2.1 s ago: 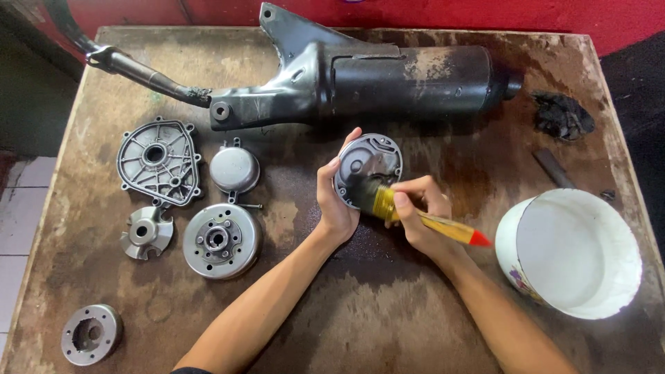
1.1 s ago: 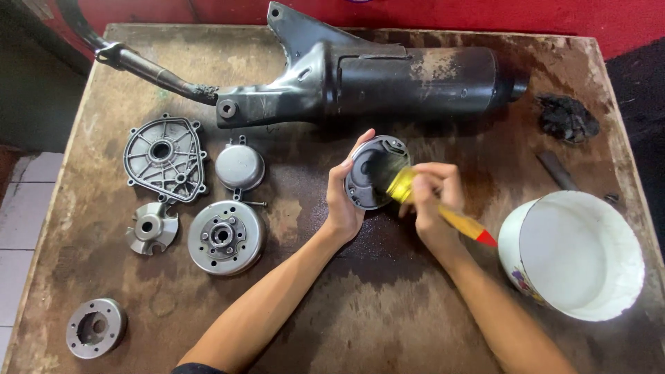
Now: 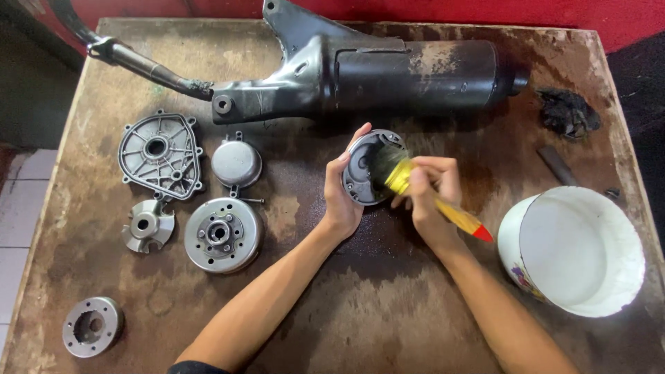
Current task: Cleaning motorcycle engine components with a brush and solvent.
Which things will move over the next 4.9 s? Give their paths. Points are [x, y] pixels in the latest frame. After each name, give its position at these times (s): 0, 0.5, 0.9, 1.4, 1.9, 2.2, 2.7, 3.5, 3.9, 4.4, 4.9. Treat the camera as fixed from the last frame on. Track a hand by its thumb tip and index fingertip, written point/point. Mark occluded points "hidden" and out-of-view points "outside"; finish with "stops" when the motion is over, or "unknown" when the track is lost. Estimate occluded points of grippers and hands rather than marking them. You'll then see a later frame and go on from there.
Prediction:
yellow paintbrush with red tip: [429, 195] [435, 191] [422, 205] [434, 194] [428, 199] [432, 191] [424, 200] [417, 204] [430, 196] [431, 203] [435, 206]
right hand: [416, 172]/[419, 162] [426, 167]/[424, 157] [401, 184]/[401, 174] [423, 169]/[421, 161] [414, 174]/[410, 167] [423, 168]/[417, 160] [403, 179]/[400, 171] [395, 188]/[393, 176] [418, 170]/[415, 160] [408, 179]/[403, 179] [411, 184]/[405, 185]

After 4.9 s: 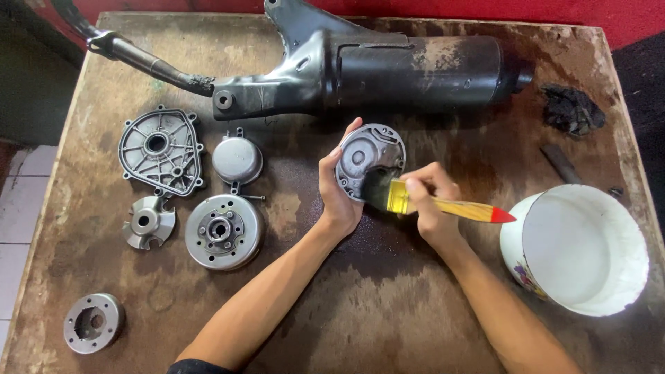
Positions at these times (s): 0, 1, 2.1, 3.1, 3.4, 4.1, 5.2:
yellow paintbrush with red tip: [437, 204] [458, 181] [111, 212] [211, 114] [217, 107] [524, 145] [473, 204]
round silver engine cover with offset hole: [371, 162] [362, 162] [18, 268] [93, 251] stops
ribbed teardrop-shaped gearbox cover: [161, 152] [161, 152] [161, 152] [165, 154] [92, 145] [327, 160] [396, 147]
left hand: [337, 148]/[361, 119] [354, 151]/[364, 118] [53, 226]/[70, 213] [173, 142]/[135, 136] [129, 117]/[142, 121] [290, 146]/[350, 128] [347, 139]/[399, 134]
right hand: [414, 181]/[407, 182] [459, 153]/[446, 153] [58, 219]/[84, 204] [179, 95]/[194, 113] [192, 83]/[186, 92] [471, 131]/[467, 137] [444, 161]/[442, 164]

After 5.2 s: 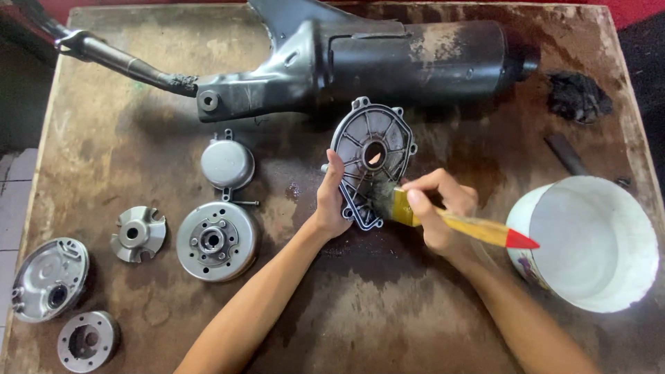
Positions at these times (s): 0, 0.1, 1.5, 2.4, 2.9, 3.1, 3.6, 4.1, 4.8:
yellow paintbrush with red tip: [453, 220] [467, 191] [469, 204] [473, 204] [443, 211] [426, 214] [458, 205] [466, 203] [458, 207]
left hand: [324, 151]/[381, 143] [330, 153]/[384, 146] [339, 156]/[382, 148] [332, 155]/[374, 148] [331, 153]/[376, 146] [327, 146]/[375, 145] [334, 152]/[377, 148] [328, 152]/[366, 147] [330, 151]/[377, 147]
right hand: [423, 175]/[423, 177] [433, 173]/[428, 176] [443, 180]/[441, 181] [450, 185]/[445, 187] [414, 192]/[419, 189] [409, 194]/[414, 181] [440, 176]/[438, 169] [453, 175]/[451, 171] [422, 186]/[419, 184]

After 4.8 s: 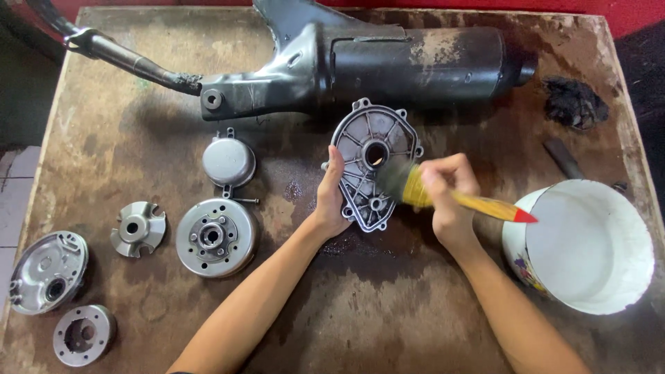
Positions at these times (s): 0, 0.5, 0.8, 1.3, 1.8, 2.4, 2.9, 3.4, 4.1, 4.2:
yellow paintbrush with red tip: [456, 199] [454, 205] [445, 207] [454, 192] [458, 187] [457, 186] [453, 192] [448, 204] [466, 196] [471, 217]
ribbed teardrop-shaped gearbox cover: [374, 164] [382, 172] [391, 183] [390, 178] [389, 177] [385, 175] [384, 172] [387, 173] [374, 166] [374, 168]
left hand: [330, 145]/[376, 141] [336, 153]/[384, 153] [347, 160]/[396, 165] [348, 160]/[399, 163] [343, 153]/[394, 160] [340, 152]/[395, 156] [340, 153]/[392, 160] [339, 153]/[394, 163] [316, 144]/[382, 144] [314, 142]/[382, 139]
right hand: [420, 179]/[418, 178] [416, 175]/[419, 167] [407, 182]/[411, 173] [427, 152]/[435, 140] [405, 170]/[406, 162] [415, 161]/[415, 151] [400, 185]/[395, 174] [397, 194]/[393, 182] [423, 162]/[423, 156] [416, 196]/[414, 186]

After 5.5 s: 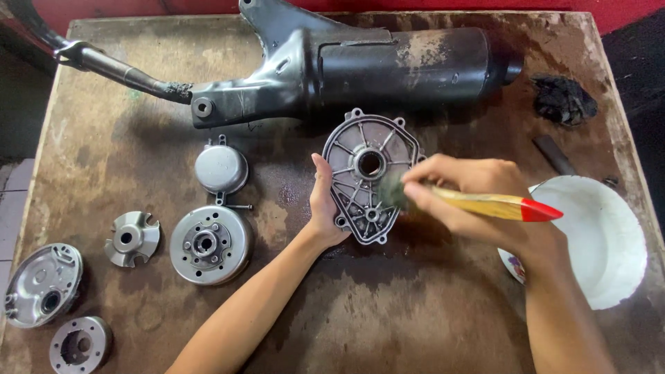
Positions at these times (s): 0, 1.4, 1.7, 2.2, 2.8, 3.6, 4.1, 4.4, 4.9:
yellow paintbrush with red tip: [467, 203] [470, 204] [469, 210] [465, 218] [454, 215] [453, 222] [452, 208] [456, 210] [468, 215]
ribbed teardrop-shaped gearbox cover: [371, 175] [371, 173] [369, 170] [371, 177] [385, 186] [392, 188] stops
left hand: [311, 153]/[375, 147] [314, 155]/[371, 143] [311, 153]/[369, 145] [315, 158]/[372, 146] [334, 161]/[394, 171] [343, 169]/[394, 176] stops
right hand: [408, 201]/[403, 188] [412, 201]/[405, 192] [413, 202]/[405, 191] [410, 205]/[405, 187] [399, 201]/[397, 181] [397, 213]/[392, 198] [408, 178]/[415, 162] [403, 183]/[408, 168] [407, 214]/[404, 194]

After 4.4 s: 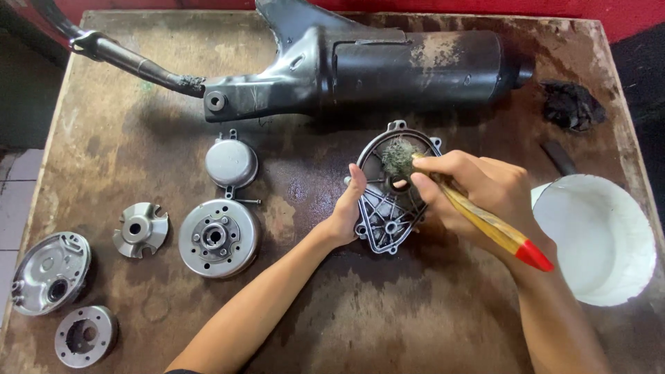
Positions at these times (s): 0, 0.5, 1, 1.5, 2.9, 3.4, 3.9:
yellow paintbrush with red tip: [463, 209] [474, 214] [464, 221] [467, 215] [454, 208] [444, 206] [444, 204]
ribbed teardrop-shaped gearbox cover: [395, 186] [397, 189] [370, 171] [376, 174] [375, 179] [367, 178] [367, 178]
left hand: [351, 164]/[404, 174] [352, 167]/[402, 175] [311, 152]/[377, 144] [327, 148]/[379, 145] [366, 165]/[343, 139] unknown
right hand: [411, 182]/[416, 167] [414, 213]/[411, 193] [408, 208]/[406, 193] [417, 193]/[421, 178] [424, 181]/[421, 180] [417, 180]/[415, 179] [416, 178]/[415, 179]

